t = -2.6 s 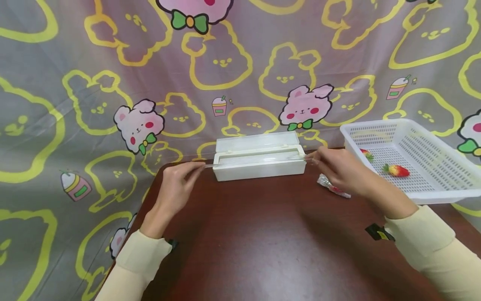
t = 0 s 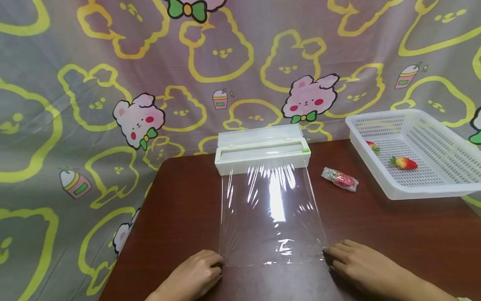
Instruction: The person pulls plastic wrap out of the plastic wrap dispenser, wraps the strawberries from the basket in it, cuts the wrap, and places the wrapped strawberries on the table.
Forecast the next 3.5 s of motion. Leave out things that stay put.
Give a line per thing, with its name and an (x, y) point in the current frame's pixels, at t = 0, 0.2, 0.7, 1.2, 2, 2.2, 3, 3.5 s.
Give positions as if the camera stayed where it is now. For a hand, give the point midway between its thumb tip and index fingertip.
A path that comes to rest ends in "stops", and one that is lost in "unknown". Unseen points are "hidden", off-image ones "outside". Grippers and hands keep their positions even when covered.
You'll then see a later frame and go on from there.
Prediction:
left hand: (220, 275) (224, 276) (259, 194) (258, 194) (251, 198) (255, 198) (256, 202) unknown
right hand: (332, 269) (332, 269) (268, 195) (277, 190) (287, 190) (284, 194) (288, 197) (302, 197)

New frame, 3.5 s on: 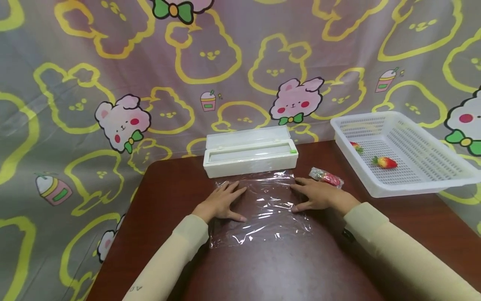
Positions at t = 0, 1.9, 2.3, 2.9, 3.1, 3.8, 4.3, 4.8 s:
red and yellow strawberry: (385, 162) hidden hidden (379, 139) (365, 131) (277, 187) (265, 200) (263, 210)

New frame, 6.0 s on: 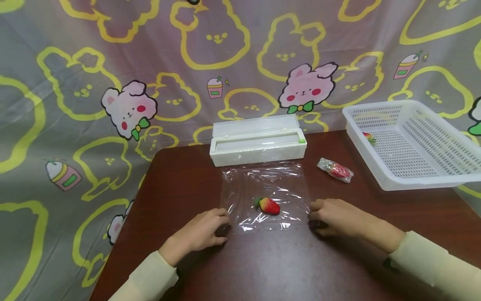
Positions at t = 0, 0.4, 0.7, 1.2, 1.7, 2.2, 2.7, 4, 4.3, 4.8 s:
left hand: (229, 232) (223, 231) (223, 227) (226, 226) (225, 219) (226, 206) (228, 204) (219, 208) (220, 201) (246, 208)
right hand: (313, 226) (316, 222) (317, 221) (316, 221) (318, 222) (317, 210) (311, 204) (309, 202) (310, 197) (291, 208)

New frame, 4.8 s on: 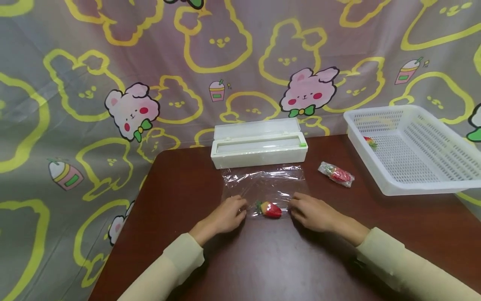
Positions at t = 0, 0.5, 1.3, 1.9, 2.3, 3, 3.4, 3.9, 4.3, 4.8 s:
red and yellow strawberry: (270, 210) (270, 210) (270, 209) (270, 203) (270, 195) (270, 190) stops
left hand: (247, 210) (225, 211) (234, 212) (228, 205) (230, 194) (229, 188) (246, 187) (237, 194) (232, 195) (232, 199)
right hand: (291, 211) (312, 206) (307, 212) (305, 206) (305, 196) (300, 186) (285, 188) (296, 194) (298, 192) (299, 196)

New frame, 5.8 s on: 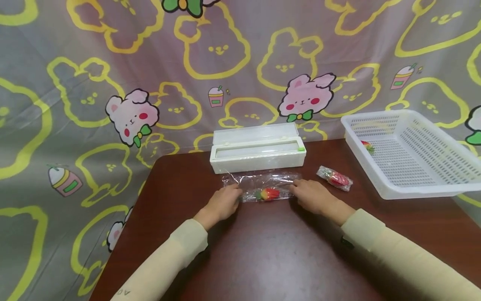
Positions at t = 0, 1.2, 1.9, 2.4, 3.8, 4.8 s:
clear plastic wrap sheet: (263, 188) (263, 178) (261, 175) (263, 175) (266, 179) (263, 176)
red and yellow strawberry: (268, 194) (268, 182) stops
left hand: (238, 200) (228, 181) (241, 177) (248, 186) (234, 190) (296, 153)
right hand: (295, 194) (300, 177) (289, 173) (284, 184) (296, 147) (295, 153)

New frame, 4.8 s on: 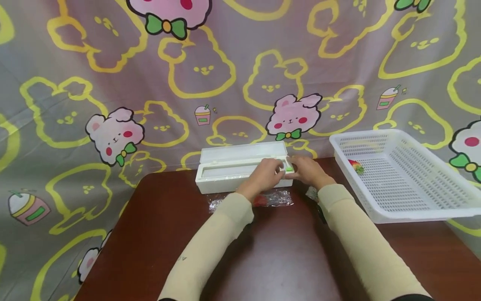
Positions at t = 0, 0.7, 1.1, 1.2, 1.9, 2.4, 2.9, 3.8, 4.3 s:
clear plastic wrap sheet: (257, 200) (257, 200) (257, 200) (257, 200) (257, 200) (257, 200) (257, 200) (237, 203) (238, 203)
green sliding cutter: (289, 169) hidden hidden hidden (198, 177) stops
left hand: (284, 171) (289, 170) (283, 170) (275, 170) (203, 178) (203, 180) (203, 180) (208, 193) (218, 205)
right hand: (284, 171) (288, 173) (285, 172) (284, 170) (284, 167) (283, 167) (284, 167) (286, 175) (280, 203)

